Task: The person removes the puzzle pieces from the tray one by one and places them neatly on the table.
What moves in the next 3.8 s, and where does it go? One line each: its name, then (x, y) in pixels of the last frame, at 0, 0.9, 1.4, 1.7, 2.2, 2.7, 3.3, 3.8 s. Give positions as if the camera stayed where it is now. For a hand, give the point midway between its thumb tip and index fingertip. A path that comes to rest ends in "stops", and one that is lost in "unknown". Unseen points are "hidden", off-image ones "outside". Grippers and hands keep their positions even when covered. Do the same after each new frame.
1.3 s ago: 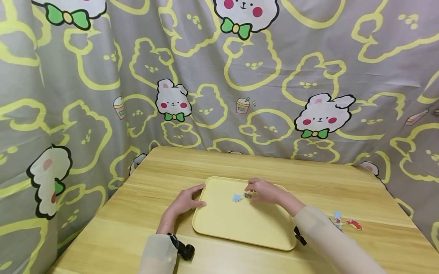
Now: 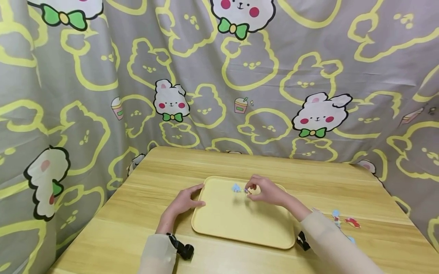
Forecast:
light blue illustrated puzzle piece: (240, 189) (255, 191) (274, 194) (287, 198) (310, 205) (328, 213) (353, 227) (364, 236)
right hand: (247, 195) (261, 198) (281, 203) (295, 208) (319, 215) (339, 224) (364, 238) (376, 246)

